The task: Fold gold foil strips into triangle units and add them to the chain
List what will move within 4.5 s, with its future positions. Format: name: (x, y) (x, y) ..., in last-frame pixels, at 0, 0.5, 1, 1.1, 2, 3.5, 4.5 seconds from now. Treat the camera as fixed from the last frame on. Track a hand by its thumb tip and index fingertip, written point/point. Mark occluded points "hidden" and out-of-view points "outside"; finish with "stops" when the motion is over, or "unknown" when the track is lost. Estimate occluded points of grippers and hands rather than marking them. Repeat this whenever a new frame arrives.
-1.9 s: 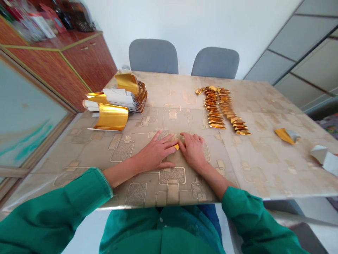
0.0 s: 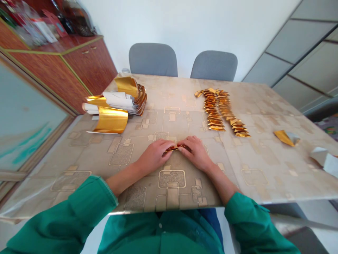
small folded gold foil unit: (176, 147) (172, 145) (173, 142) (175, 139) (172, 144) (173, 149) (174, 149)
left hand: (172, 150)/(178, 147) (168, 143)/(170, 142) (166, 136)/(167, 135) (166, 137)/(164, 136) (174, 145)/(168, 142) (166, 150)/(172, 145) (170, 149)/(174, 148)
right hand: (178, 148)/(177, 147) (177, 146)/(173, 146) (180, 144)/(174, 144) (182, 142)/(176, 142) (177, 147)/(171, 140) (180, 148)/(176, 144) (179, 148)/(175, 147)

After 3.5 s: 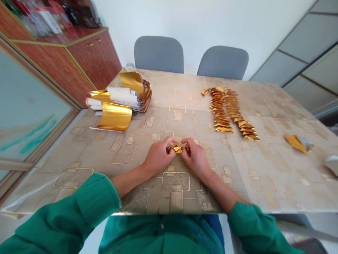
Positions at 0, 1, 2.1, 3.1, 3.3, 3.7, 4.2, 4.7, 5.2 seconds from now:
small folded gold foil unit: (178, 150) (179, 150) (180, 148) (198, 141) (222, 137) (222, 134) (224, 135) (227, 132) (227, 132)
left hand: (171, 151)/(176, 145) (175, 150)/(179, 149) (173, 150)/(180, 146) (172, 145)/(175, 136) (172, 146)/(176, 138) (172, 146)/(177, 142) stops
right hand: (184, 149)/(181, 145) (184, 150)/(180, 148) (185, 150)/(181, 145) (206, 140)/(202, 140) (229, 137)/(227, 137) (230, 135)/(228, 135) (230, 138)/(229, 133) (228, 139)/(224, 133) (229, 139)/(227, 132)

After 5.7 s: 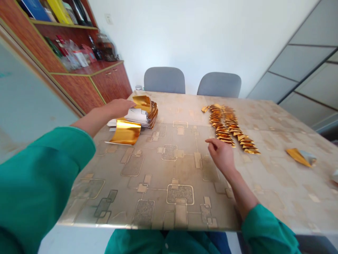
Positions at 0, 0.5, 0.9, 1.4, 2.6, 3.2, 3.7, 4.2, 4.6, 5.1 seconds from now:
gold foil sheet with white back: (142, 102) (141, 101) (140, 99) (165, 122) (184, 159) (187, 157) (185, 157) stops
right hand: (211, 145)/(205, 142) (203, 149)/(195, 147) (202, 150)/(194, 148) (199, 148)/(196, 138) (196, 160)/(187, 158) (191, 157)/(194, 165) (190, 159)/(196, 162) (191, 154)/(196, 161) (191, 154)/(195, 159) (190, 159)/(194, 146)

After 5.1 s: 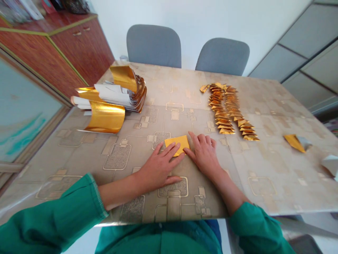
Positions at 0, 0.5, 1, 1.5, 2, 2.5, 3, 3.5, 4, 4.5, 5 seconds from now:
left hand: (182, 180)/(184, 155) (166, 180)/(174, 158) (175, 156)/(174, 155) (174, 160)/(172, 157) (169, 149)/(171, 144) (169, 146)/(172, 139) (180, 167)/(181, 149) (182, 175)/(181, 149) (172, 172)/(174, 149) (178, 174)/(179, 152) (179, 175)/(179, 150)
right hand: (185, 147)/(189, 133) (187, 147)/(187, 134) (185, 148)/(181, 142) (184, 154)/(182, 155) (183, 145)/(184, 145) (182, 142)/(184, 140) (183, 142)/(185, 138) (181, 142)/(183, 144) stops

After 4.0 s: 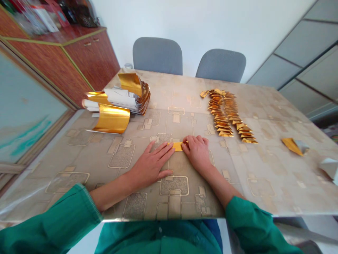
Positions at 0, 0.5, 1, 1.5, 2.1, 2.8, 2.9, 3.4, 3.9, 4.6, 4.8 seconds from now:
left hand: (173, 172)/(175, 150) (179, 173)/(180, 153) (180, 175)/(179, 151) (180, 175)/(180, 151) (168, 173)/(170, 152) (171, 160)/(176, 151) (171, 160)/(176, 151) (174, 149)/(172, 142) (175, 150)/(173, 152) (172, 152)/(169, 152) (171, 150)/(167, 151)
right hand: (183, 143)/(184, 143) (183, 143)/(185, 144) (183, 142)/(185, 144) (181, 145)/(184, 143) (184, 146)/(185, 145) (188, 145)/(189, 144) (189, 145)/(189, 144) (189, 145)/(189, 144) (190, 149)/(187, 147) (186, 150)/(186, 152) (186, 148)/(186, 151)

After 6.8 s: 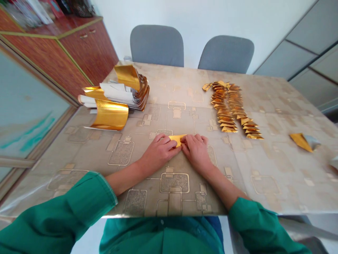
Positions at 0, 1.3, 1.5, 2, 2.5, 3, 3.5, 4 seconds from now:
gold foil sheet with white back: (177, 140) (178, 141) (178, 141) (178, 142) (180, 141) (179, 144) (181, 145) (182, 151)
left hand: (176, 151)/(181, 149) (170, 152)/(174, 152) (171, 152)/(174, 152) (172, 153)/(176, 151) (171, 150)/(173, 152) (172, 153)/(172, 155) (169, 152)/(166, 153) (171, 153)/(176, 154)
right hand: (183, 143)/(182, 144) (194, 139)/(190, 140) (186, 141)/(187, 139) (191, 143)/(190, 140) (193, 137)/(190, 132) (188, 145)/(188, 145) (189, 149)/(186, 150) (199, 153)/(185, 151)

